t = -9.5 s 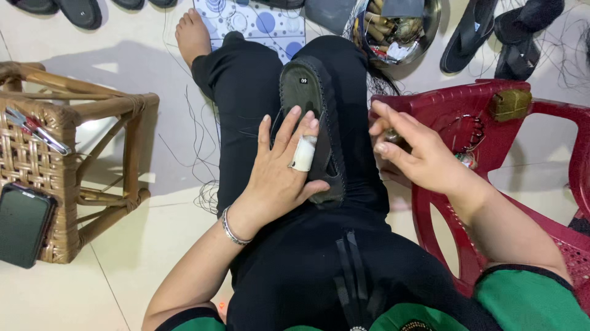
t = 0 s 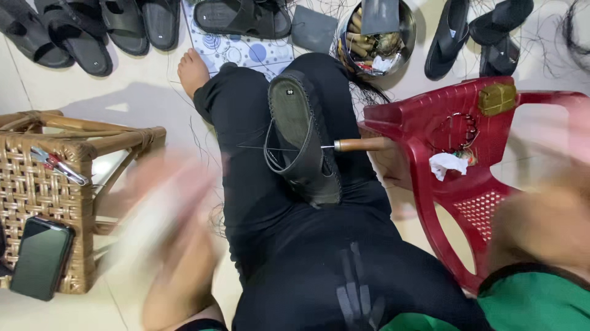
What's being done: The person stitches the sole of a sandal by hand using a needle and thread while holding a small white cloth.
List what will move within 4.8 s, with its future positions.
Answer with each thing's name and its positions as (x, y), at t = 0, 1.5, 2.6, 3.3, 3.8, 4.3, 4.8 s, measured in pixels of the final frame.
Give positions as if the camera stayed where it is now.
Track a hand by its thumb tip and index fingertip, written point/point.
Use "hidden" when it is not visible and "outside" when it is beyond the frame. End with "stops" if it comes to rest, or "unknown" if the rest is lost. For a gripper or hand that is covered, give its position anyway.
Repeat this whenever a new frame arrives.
wooden-handled stitching awl: (358, 144) (373, 158) (451, 103) hidden hidden (360, 158) (369, 150)
black stitching thread: hidden (331, 149) (340, 138) (246, 136) (241, 138) stops

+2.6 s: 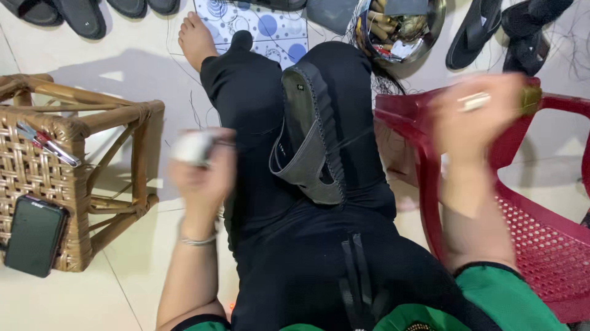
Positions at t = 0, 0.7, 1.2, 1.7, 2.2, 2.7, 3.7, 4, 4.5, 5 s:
dark gray sandal with size 40 sticker: (311, 134) (311, 134) (311, 134) (315, 132) (316, 132) (319, 129) (326, 132) (325, 134) (317, 130) (314, 132)
wooden-handled stitching awl: (474, 101) hidden hidden (370, 155) (381, 147) (383, 146) (371, 145) (373, 145) (375, 144) (380, 144)
black stitching thread: (355, 138) (255, 133) (248, 132) (250, 132) (250, 134) (250, 134) (249, 131) (256, 129) (267, 127) (246, 140)
left hand: (221, 138)/(225, 133) (60, 73)/(111, 66) (113, 72)/(137, 88) (289, 164)/(283, 174) (299, 193)/(299, 200) (322, 251)/(317, 222) (312, 148)/(306, 152) (309, 150)/(298, 152) (303, 162)/(300, 157) (326, 219)/(310, 206)
right hand: (460, 85)/(463, 83) (355, 178)/(349, 171) (401, 105)/(402, 120) (366, 158)/(341, 145) (364, 150)/(337, 145) (359, 146)/(340, 145) (343, 150)/(339, 121) (429, 110)/(414, 81) (358, 149)/(343, 142) (358, 148)/(343, 146)

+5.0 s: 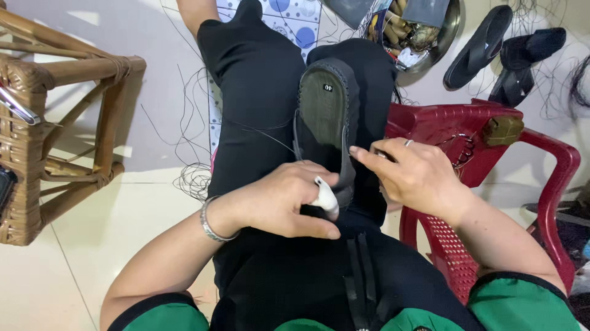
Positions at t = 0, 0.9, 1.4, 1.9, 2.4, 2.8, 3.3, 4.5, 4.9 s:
wooden-handled stitching awl: (382, 154) (371, 155) (368, 158) (373, 156) (377, 155) (375, 155) (371, 155) (370, 155) (365, 153)
black stitching thread: (263, 134) (241, 145) (257, 145) (258, 144) (270, 157) (270, 157) (252, 148) (241, 142) (249, 147)
left hand: (339, 235)/(320, 216) (323, 168)/(318, 166) (334, 163)/(324, 161) (327, 150)/(333, 133) (342, 216)/(337, 151) (332, 278)/(339, 223) (342, 177)/(325, 175) (337, 151)/(334, 149) (333, 168)/(321, 169)
right hand: (373, 162)/(358, 156) (361, 160)/(360, 148) (357, 161)/(358, 147) (405, 167)/(392, 149) (374, 160)/(358, 151) (363, 159)/(358, 155) (363, 156)/(366, 150) (359, 158)/(360, 141) (360, 158)/(356, 145)

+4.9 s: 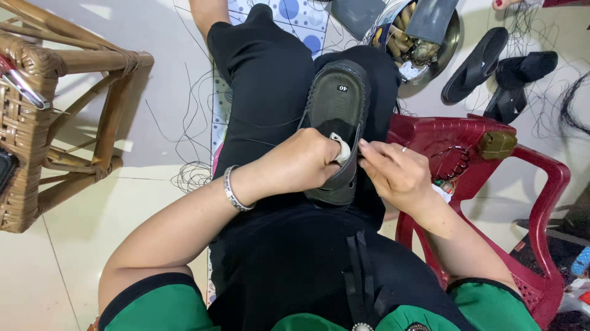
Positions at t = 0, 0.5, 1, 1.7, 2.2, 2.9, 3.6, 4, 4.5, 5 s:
dark gray sandal with size 40 sticker: (336, 131) (329, 131) (334, 133) (336, 131) (335, 135) (342, 143) (335, 139) (342, 137) (338, 132) (338, 132)
wooden-handled stitching awl: (369, 154) (375, 157) (371, 157) (369, 157) (370, 160) (409, 168) (493, 176) (523, 178) (399, 174) hidden
black stitching thread: (258, 142) (278, 124) hidden hidden (272, 128) (376, 163) (273, 131) (377, 151) (330, 143) (263, 119)
left hand: (336, 167)/(324, 168) (263, 110)/(272, 88) (315, 166)/(301, 166) (341, 179)/(343, 174) (334, 165)/(325, 163) (289, 109)/(282, 83) (334, 152)/(314, 164) (320, 163)/(319, 142) (293, 140)/(307, 139) (142, 9)/(165, 7)
right hand: (364, 159)/(360, 146) (373, 160)/(359, 146) (371, 168)/(364, 148) (360, 160)/(361, 149) (363, 161)/(362, 148) (383, 162)/(382, 163) (374, 151)/(372, 150) (556, 144)/(548, 149) (381, 173)/(379, 150) (424, 156)/(395, 178)

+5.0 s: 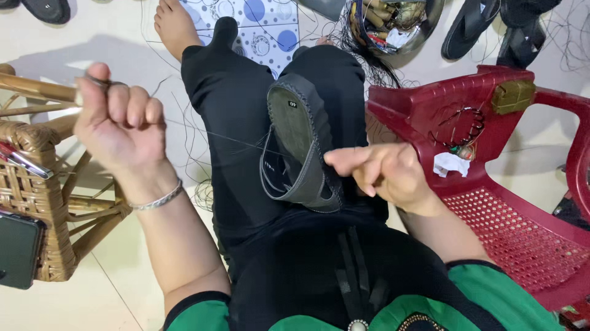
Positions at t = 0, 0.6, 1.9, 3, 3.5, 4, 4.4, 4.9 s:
dark gray sandal with size 40 sticker: (301, 143) (301, 143) (298, 142) (335, 151) (333, 153) (321, 152) (308, 141) (306, 144)
wooden-handled stitching awl: hidden hidden (354, 156) (403, 190) (383, 157) (383, 158) (419, 155) (369, 163)
black stitching thread: (235, 141) (250, 158) (213, 149) hidden hidden (236, 145) (349, 155) (262, 152)
left hand: (81, 81)/(101, 72) (191, 145)/(187, 133) (308, 190)/(311, 180) (357, 108)/(327, 98) (351, 112)/(317, 106) (340, 116)/(305, 106) (301, 161)/(287, 170) (201, 164)/(172, 166)
right hand: (387, 155)/(367, 181) (385, 161)/(366, 135) (346, 166)/(344, 147) (398, 173)/(396, 176) (366, 154)/(368, 150) (367, 150)/(366, 150) (408, 135)/(403, 120) (349, 158)/(346, 146)

